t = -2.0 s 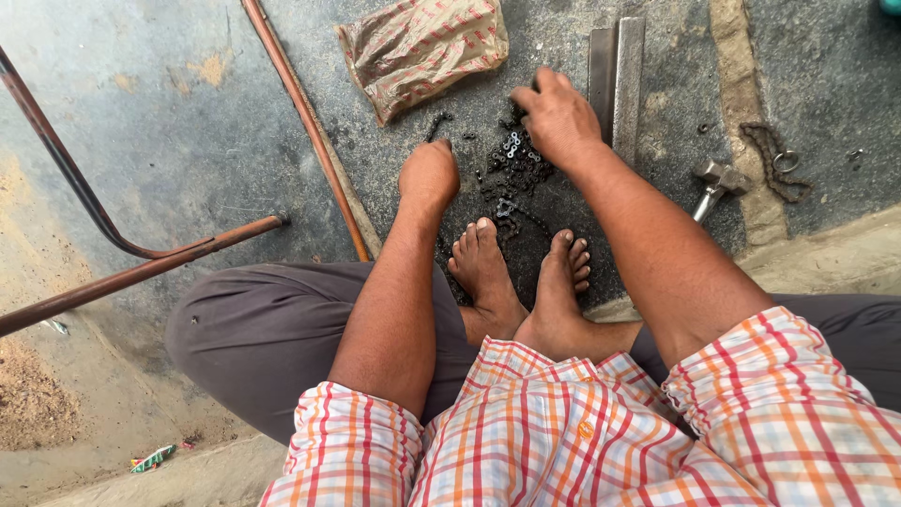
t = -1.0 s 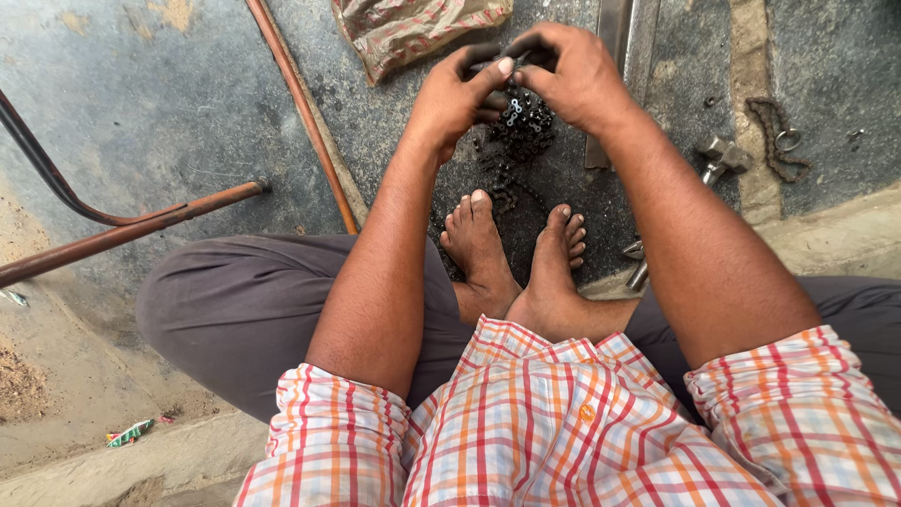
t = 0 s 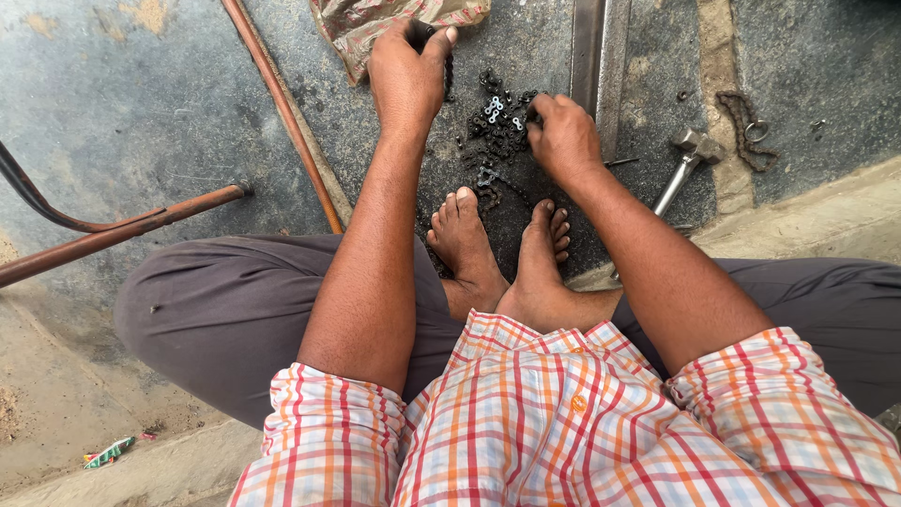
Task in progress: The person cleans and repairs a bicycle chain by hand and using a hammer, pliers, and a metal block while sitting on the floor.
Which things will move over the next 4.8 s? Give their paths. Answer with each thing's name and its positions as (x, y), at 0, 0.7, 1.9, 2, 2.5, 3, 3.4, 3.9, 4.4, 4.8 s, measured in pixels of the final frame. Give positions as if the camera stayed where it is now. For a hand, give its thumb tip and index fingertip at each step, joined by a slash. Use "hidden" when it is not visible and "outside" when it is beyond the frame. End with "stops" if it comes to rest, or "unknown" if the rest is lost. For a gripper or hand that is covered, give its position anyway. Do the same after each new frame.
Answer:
long black chain piece: (448, 73) (489, 79) (400, 114) (402, 101) hidden hidden hidden hidden hidden hidden
left hand: (449, 34)/(434, 48) (482, 50)/(482, 51) (495, 65)/(497, 55) (507, 72)/(507, 66) (517, 78)/(509, 80) (484, 47)/(482, 39) (474, 41)/(480, 29) (467, 32)/(471, 31) (465, 16)/(473, 27) (463, 18)/(466, 31)
right hand: (534, 126)/(535, 112) (559, 86)/(561, 76) (540, 75)/(539, 72) (526, 70)/(524, 68) (533, 71)/(530, 71) (537, 136)/(535, 101) (526, 162)/(496, 143) (488, 124)/(497, 106) (540, 97)/(550, 81) (558, 87)/(549, 80)

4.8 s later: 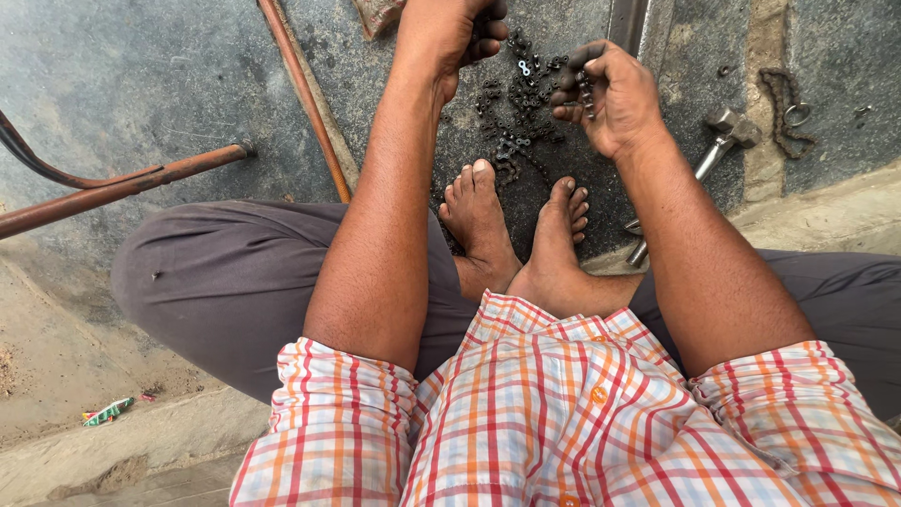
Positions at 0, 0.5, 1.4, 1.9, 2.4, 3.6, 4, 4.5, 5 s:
bunch of short chain pieces: hidden hidden hidden hidden (669, 39) outside (666, 29) (685, 27) (670, 54)
left hand: outside/(493, 1) outside outside outside (666, 50)/(654, 48) outside outside (666, 3)/outside (632, 51)/(594, 18)
right hand: (586, 67)/(578, 59) (571, 86)/(568, 76) (538, 57)/(549, 31) (589, 25)/(610, 14) (687, 54)/(699, 41) (657, 62)/(665, 59) (708, 33)/(708, 16) (725, 41)/(724, 19) (721, 64)/(727, 49)

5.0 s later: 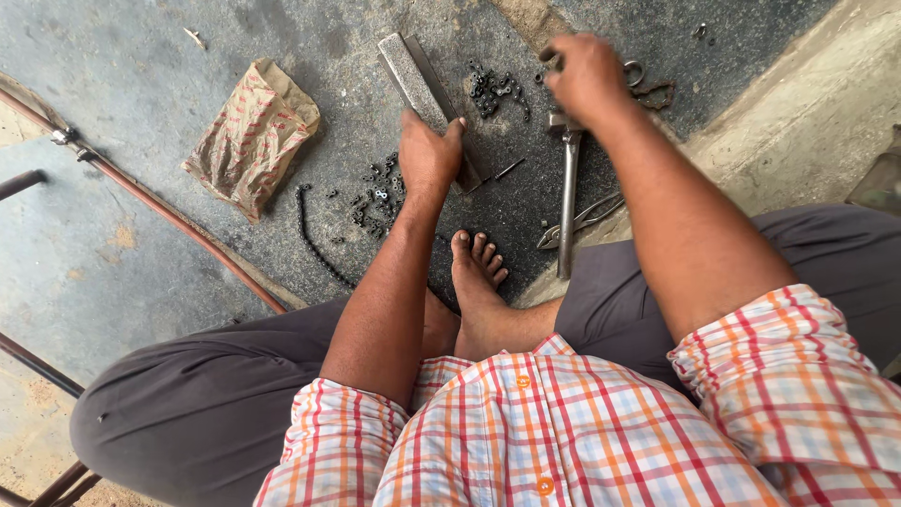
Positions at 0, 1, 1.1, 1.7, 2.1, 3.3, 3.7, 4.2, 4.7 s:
metal rail block: (429, 110) (423, 135) stops
chain piece with silver links: (412, 252) (412, 252) (412, 252) (385, 219) (260, 185) (214, 241) (207, 242) hidden hidden
short black chain piece: hidden (411, 269) (411, 269) (411, 269) (411, 269) (437, 272) (445, 266) (377, 148) (368, 155)
left hand: (460, 122)/(416, 119) (314, 208)/(323, 204) (311, 200)/(321, 197) (370, 222)/(378, 199) (273, 176)/(278, 169) (163, 218)/(199, 213) (161, 220)/(200, 220) (170, 218)/(209, 217) (166, 216)/(200, 209)
right hand: (550, 75)/(549, 61) (480, 193)/(478, 176) (473, 230)/(472, 215) (417, 227)/(412, 212) (413, 227)/(407, 213) (441, 276)/(415, 257) (442, 280)/(431, 265) (360, 172)/(362, 151) (399, 221)/(402, 201)

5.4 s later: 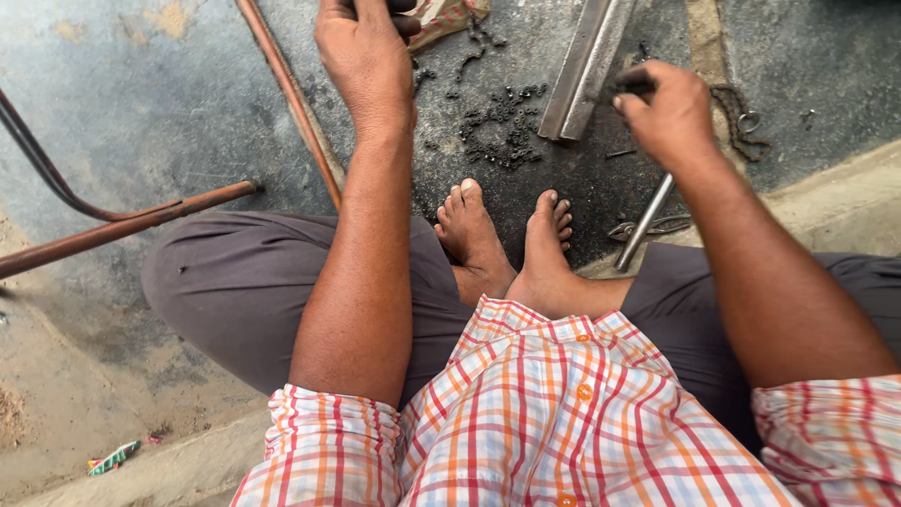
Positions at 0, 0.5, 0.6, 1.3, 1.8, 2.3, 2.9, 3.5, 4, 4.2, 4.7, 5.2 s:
chain piece with silver links: hidden (420, 32) (426, 23) outside outside outside hidden hidden hidden outside (445, 43) (513, 96)
short black chain piece: (628, 85) (660, 153) (653, 149) stops
pile of loose chain links: (501, 130) (501, 130) (501, 130) (501, 130) (501, 130) (490, 135) (479, 132) (479, 132) (478, 135) (477, 136) (511, 159) (511, 159)
left hand: outside outside outside outside outside outside outside outside outside outside outside (532, 50)/(529, 64)
right hand: (620, 102)/(621, 85) (667, 153)/(674, 147) (671, 148)/(681, 132) (549, 195)/(539, 165) (538, 191)/(534, 166) (527, 136)/(535, 89) (502, 152)/(501, 111) (509, 128)/(501, 90) (494, 117)/(493, 103) (492, 104)/(486, 104) (588, 96)/(600, 91) (626, 102)/(645, 92)

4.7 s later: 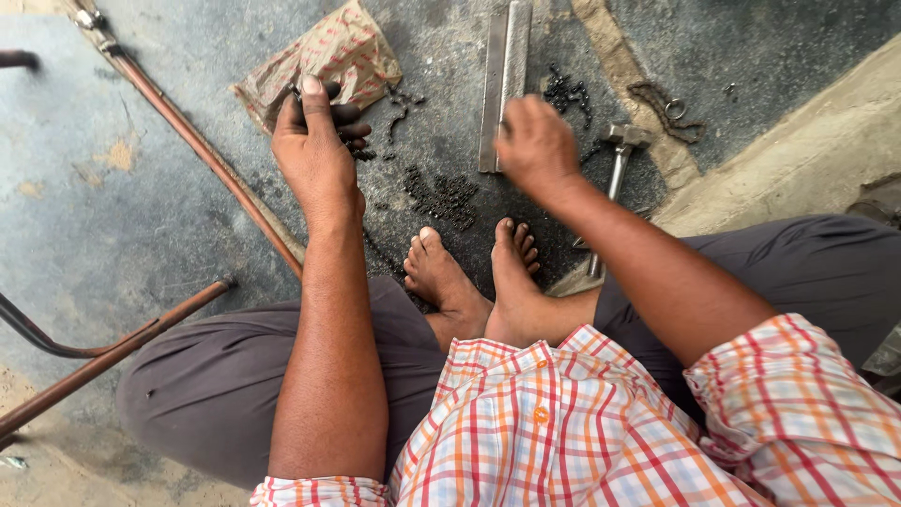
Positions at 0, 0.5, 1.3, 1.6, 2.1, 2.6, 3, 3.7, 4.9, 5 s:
chain piece with silver links: (345, 134) (421, 160) (566, 182) (582, 165) (559, 149) (558, 163) (566, 195) (513, 231) (527, 214) (516, 214)
left hand: (306, 81)/(335, 91) (423, 119)/(429, 129) (547, 228)/(534, 223) (523, 207)/(532, 172) (489, 170)/(489, 153) (486, 188)/(487, 173) (507, 209)/(498, 190) (524, 234)/(527, 213) (405, 223)/(396, 212) (410, 221)/(400, 209)
right hand: (505, 132)/(514, 125) (541, 129)/(557, 115) (641, 117)/(637, 108) (693, 117)/(683, 111) (686, 119)/(677, 115) (664, 123)/(657, 122) (625, 139)/(623, 138) (533, 207)/(533, 206) (524, 202)/(536, 185) (506, 203)/(517, 182)

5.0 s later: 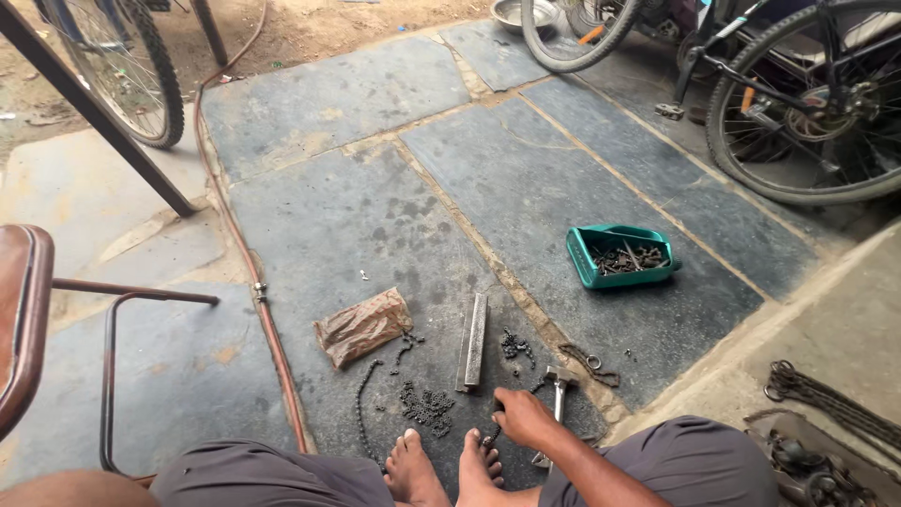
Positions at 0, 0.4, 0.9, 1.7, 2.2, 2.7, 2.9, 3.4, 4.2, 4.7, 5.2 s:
chain piece with silver links: (498, 427) (490, 431) (494, 448) (496, 447) (500, 422) (510, 430) (510, 433) (507, 422) (527, 406) (513, 394) (408, 348)
left hand: (422, 440)/(418, 435) (424, 439)/(421, 433) (413, 435)/(408, 429) (412, 438)/(406, 432) (435, 458)/(430, 449) (481, 467)/(481, 455) (484, 450)/(485, 437) (446, 403)/(443, 385) (514, 417)/(507, 380) (507, 404)/(514, 399) (406, 336)/(408, 340)
right hand: (492, 415)/(499, 402) (485, 423)/(492, 411) (493, 433)/(500, 420) (492, 432)/(498, 420) (496, 419)/(502, 406) (509, 435)/(515, 425) (511, 440)/(513, 426) (507, 429)/(510, 417) (528, 393)/(528, 395) (532, 388)/(521, 387) (520, 427)/(521, 421)

